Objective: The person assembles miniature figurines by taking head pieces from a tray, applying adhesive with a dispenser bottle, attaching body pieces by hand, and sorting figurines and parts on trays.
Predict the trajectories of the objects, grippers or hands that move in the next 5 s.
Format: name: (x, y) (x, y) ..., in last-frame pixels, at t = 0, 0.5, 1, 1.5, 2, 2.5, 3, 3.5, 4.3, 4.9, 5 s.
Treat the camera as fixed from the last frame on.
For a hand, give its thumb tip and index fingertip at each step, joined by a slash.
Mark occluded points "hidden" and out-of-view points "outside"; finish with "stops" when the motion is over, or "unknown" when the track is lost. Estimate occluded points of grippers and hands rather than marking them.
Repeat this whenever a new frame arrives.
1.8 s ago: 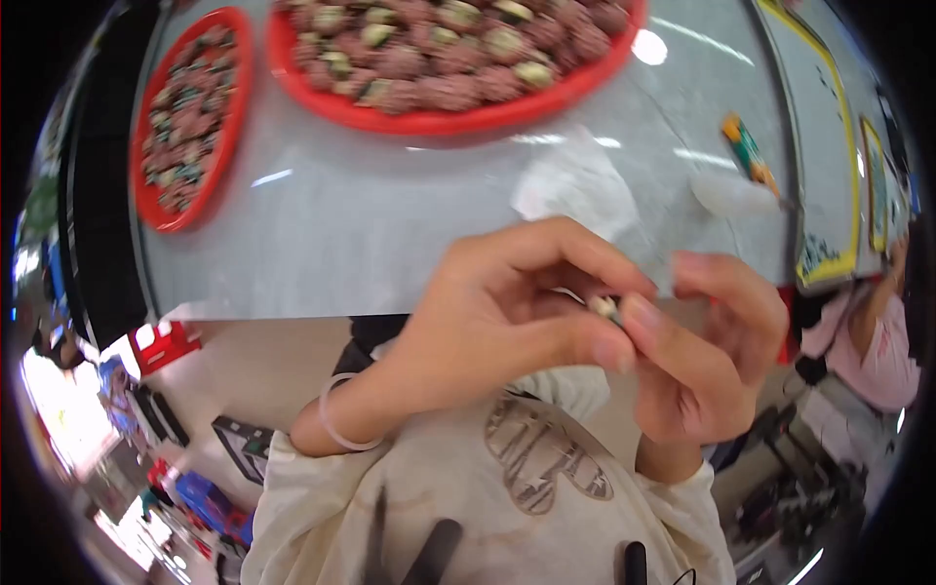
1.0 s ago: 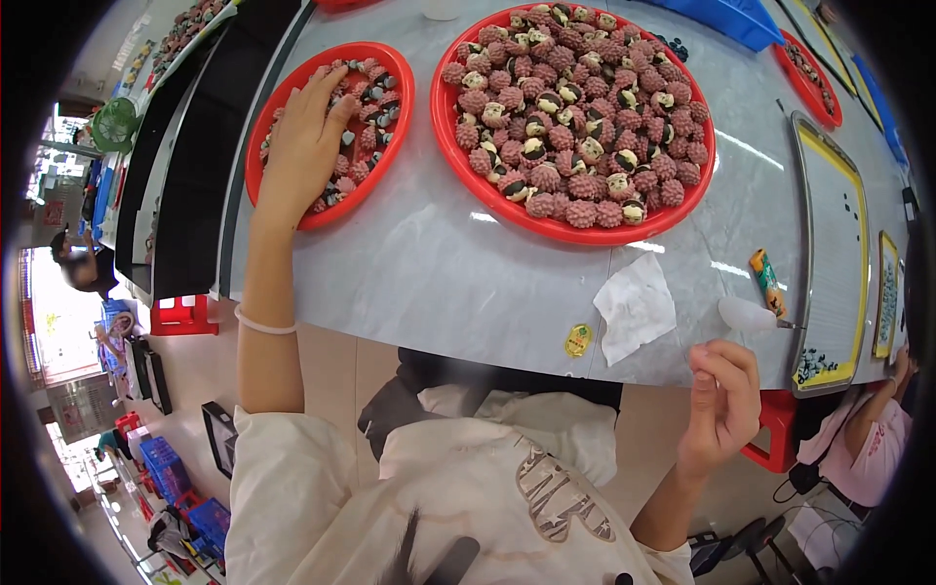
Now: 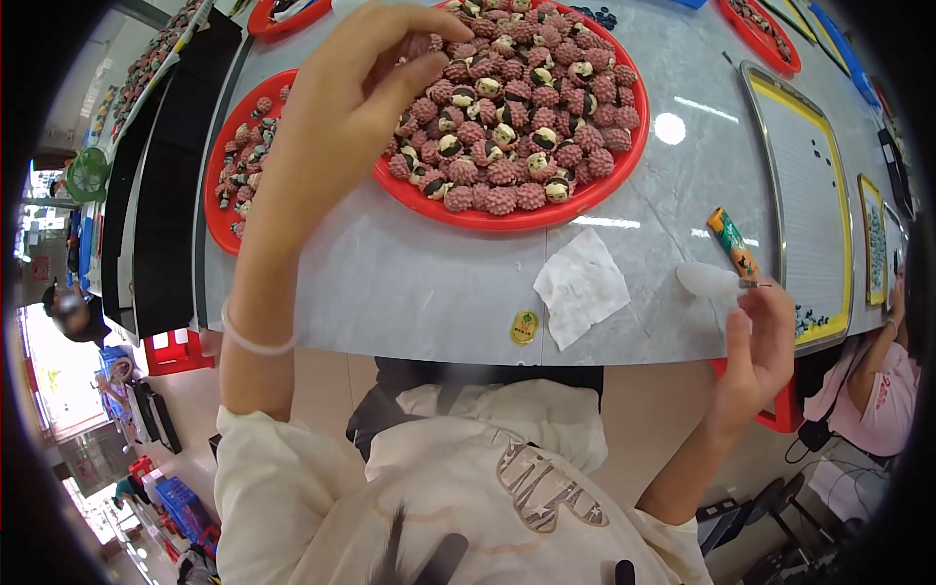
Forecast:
translucent glue bottle with needle tip: (709, 279) (715, 318) (726, 359) (709, 392) (770, 360) (731, 293) (723, 299) stops
pink-haired figurine head: hidden (549, 299) (585, 347) (586, 360) (588, 356) (588, 356) (604, 363) (620, 373) (616, 384) (607, 366) (609, 361)
blue-grey figurine body: hidden hidden hidden hidden hidden hidden hidden (769, 367) (639, 390) (625, 375) (626, 370)
left hand: (446, 63)/(464, 46) (560, 319)/(560, 273) (591, 362)/(582, 321) (589, 376)/(587, 330) (589, 373)/(592, 327) (585, 362)/(580, 334) (606, 376)/(597, 339) (611, 388)/(618, 347) (617, 395)/(611, 352) (604, 397)/(603, 354) (606, 391)/(606, 345)
right hand: (742, 303)/(750, 284) (712, 340)/(725, 292) (762, 385)/(742, 310) (725, 423)/(747, 345) (795, 390)/(792, 344) (721, 306)/(752, 279) (803, 321)/(808, 302) (784, 383)/(776, 349) (645, 393)/(663, 385) (617, 389)/(644, 379) (613, 390)/(641, 376)

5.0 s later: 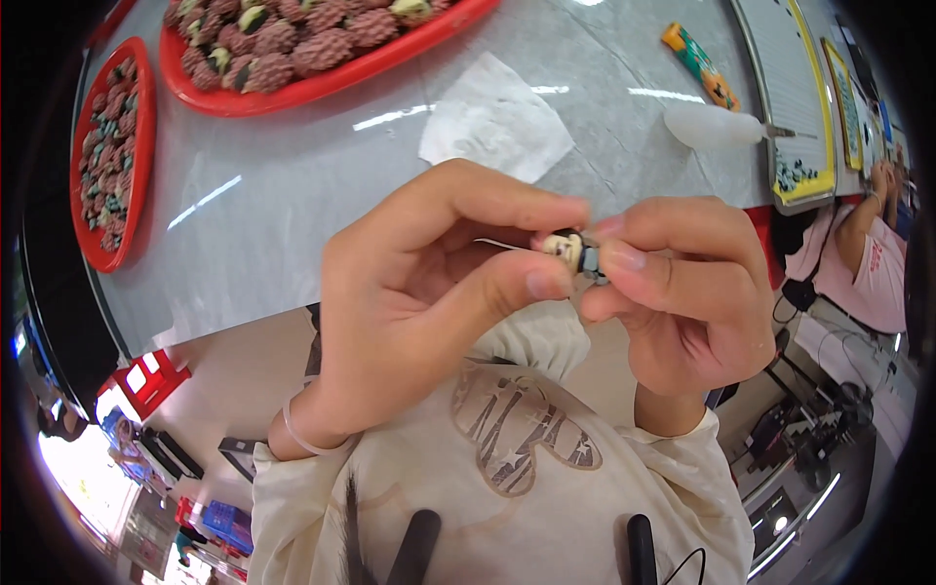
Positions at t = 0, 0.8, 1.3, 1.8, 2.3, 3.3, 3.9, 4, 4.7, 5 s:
orange and green lighter: (701, 66) (701, 66) (701, 66) (701, 66) (704, 69) (816, 165) (806, 158) (810, 164) (821, 158) (724, 75)
left hand: (569, 302)/(552, 222) (110, 154)/(92, 127) (125, 125)/(107, 100) (115, 128)/(117, 83) (128, 121)/(125, 79) (134, 134)/(130, 93) (126, 138)/(129, 87) (112, 136)/(128, 82) (138, 138)/(129, 89) unknown
right hand: (580, 294)/(625, 267) (646, 186)/(632, 155) (629, 184)/(618, 165) (768, 112)/(773, 87) (717, 90)/(711, 46) (838, 122)/(799, 124) (829, 122)/(799, 111) (831, 124)/(800, 114) (841, 135)/(809, 122) (766, 126)/(770, 80)

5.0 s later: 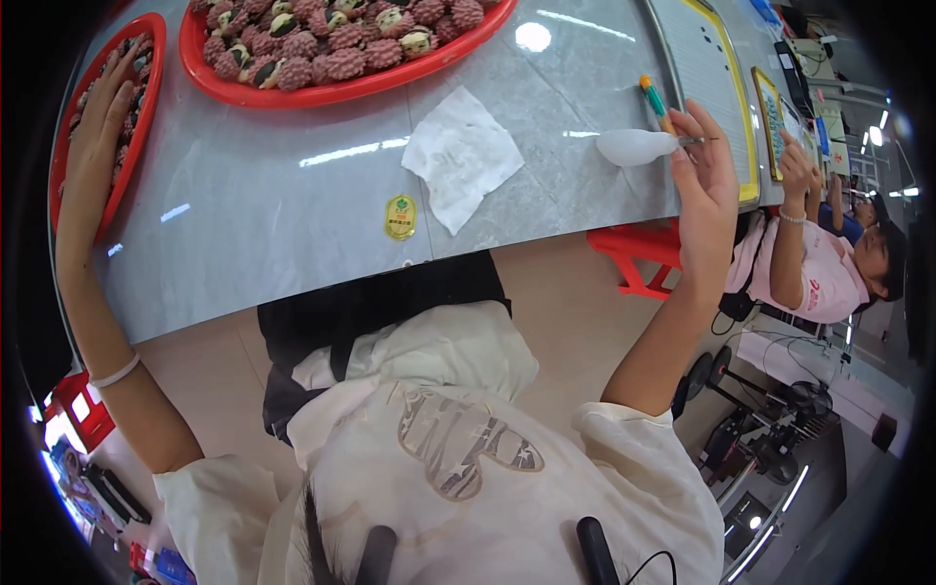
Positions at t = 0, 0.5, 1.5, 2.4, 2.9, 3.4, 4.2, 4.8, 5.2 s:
translucent glue bottle with needle tip: (636, 146) (629, 139) (644, 147) (674, 158) (658, 176) (661, 230) (568, 126) stops
pink-haired figurine head: hidden hidden outside (446, 179) (476, 208) (474, 219) (477, 213) (480, 208) (539, 225)
blue-grey figurine body: hidden hidden hidden hidden hidden hidden hidden (728, 182) (666, 206)
right hand: (684, 145)/(689, 109) (629, 138)/(622, 112) (644, 144)/(638, 119) (699, 170)/(672, 135) (727, 190)/(658, 129) (692, 316)/(704, 176) (670, 157)/(685, 127) (739, 180)/(734, 173) (695, 212)/(673, 181)

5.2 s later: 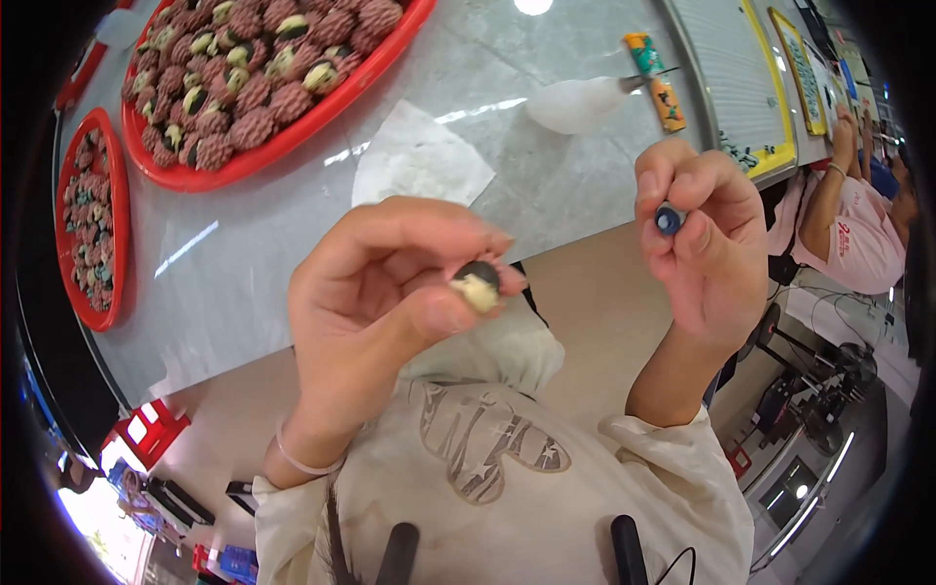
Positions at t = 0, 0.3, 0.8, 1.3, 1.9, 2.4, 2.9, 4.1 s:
translucent glue bottle with needle tip: (575, 105) (575, 105) (575, 105) (575, 105) (575, 105) (570, 105) (625, 167) (641, 132)
pink-haired figurine head: (477, 284) (467, 290) (460, 293) (435, 277) hidden hidden hidden hidden
blue-grey figurine body: (668, 218) (529, 282) (507, 287) (475, 276) hidden hidden hidden hidden
pink-haired figurine head: hidden hidden hidden hidden hidden (177, 62) (313, 268) (414, 276)
left hand: (465, 315)/(457, 231) (461, 317)/(446, 237) (456, 327)/(438, 247) (458, 335)/(435, 238) (181, 82)/(199, 38) (194, 76)/(186, 57) (317, 325)/(301, 244) (405, 314)/(404, 237)
right hand: (708, 227)/(678, 179) (552, 312)/(569, 239) (512, 324)/(538, 285) (478, 307)/(496, 291) (679, 233)/(646, 165) (625, 127)/(627, 95) (681, 212)/(632, 107) (663, 176)/(689, 118)

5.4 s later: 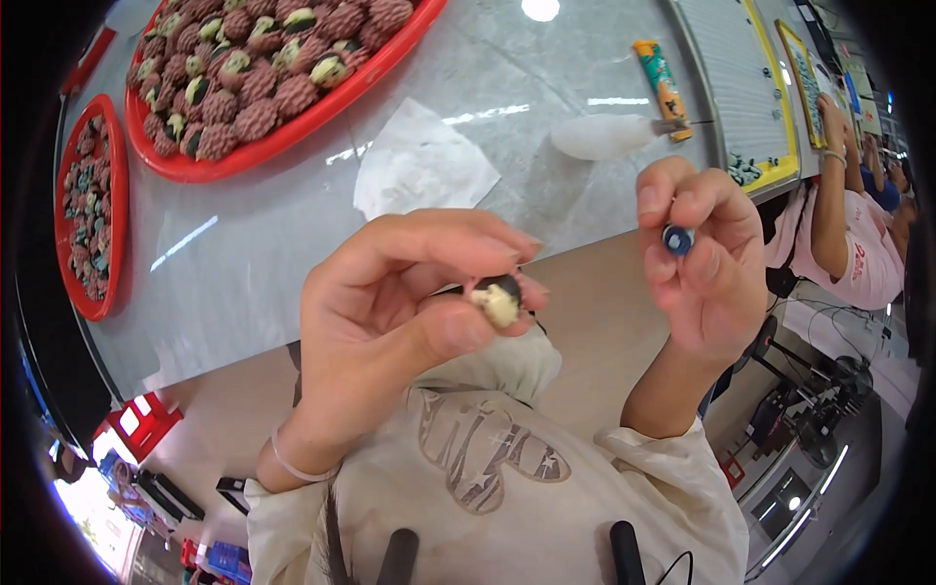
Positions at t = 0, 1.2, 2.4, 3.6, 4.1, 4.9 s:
pink-haired figurine head: (496, 298) (471, 308) (453, 312) (508, 303) (452, 326) hidden
blue-grey figurine body: (677, 238) (500, 307) (490, 313) (488, 327) (428, 343) hidden
left hand: (490, 328)/(484, 246) (474, 335)/(452, 289) (451, 357)/(442, 281) (459, 328)/(455, 309) (466, 346)/(439, 306) (83, 169)/(84, 152)
right hand: (718, 253)/(681, 199) (511, 295)/(523, 293) (475, 335)/(506, 300) (470, 375)/(511, 265) (435, 374)/(463, 305) (583, 259)/(601, 232)

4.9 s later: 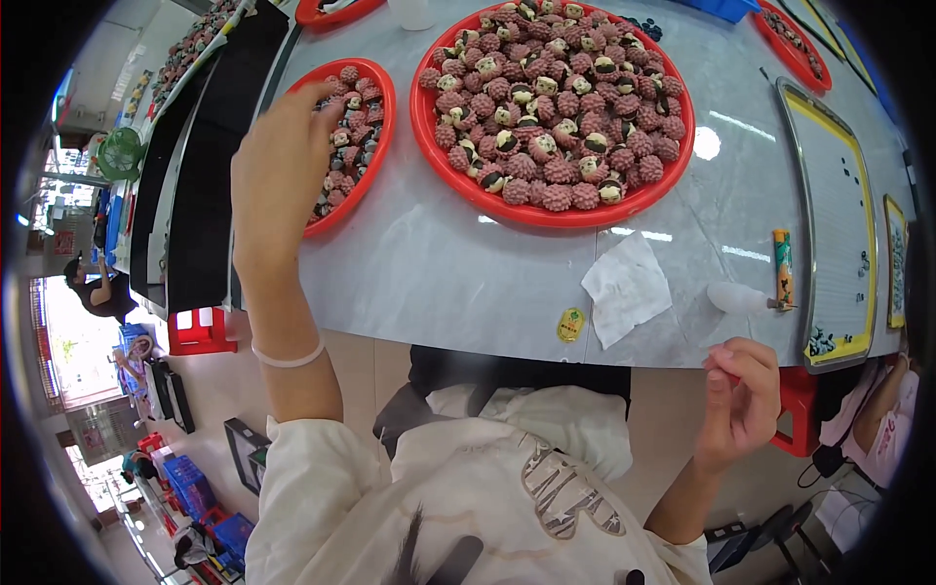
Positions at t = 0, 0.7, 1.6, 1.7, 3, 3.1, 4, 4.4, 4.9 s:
translucent glue bottle with needle tip: (737, 298) (732, 296) (754, 355) (754, 359) (730, 290) stops
pink-haired figurine head: hidden (539, 239) (631, 352) (632, 351) (636, 356) (636, 358) (665, 379) (661, 391) (618, 343)
blue-grey figurine body: hidden hidden hidden hidden hidden hidden (708, 395) (676, 398) (627, 361)
left hand: (352, 111)/(350, 96) (576, 274)/(566, 217) (634, 361)/(631, 319) (634, 362)/(631, 320) (639, 362)/(630, 330) (640, 365)/(630, 333) (672, 389)/(655, 344) (659, 416)/(645, 371) (634, 397)/(635, 318)
right hand: (706, 371)/(723, 356) (727, 296)/(742, 266) (780, 381)/(776, 309) (773, 382)/(777, 309) (824, 343)/(828, 320) (826, 341)/(828, 317) (722, 406)/(723, 375) (670, 407)/(704, 396) (649, 445)/(678, 390)

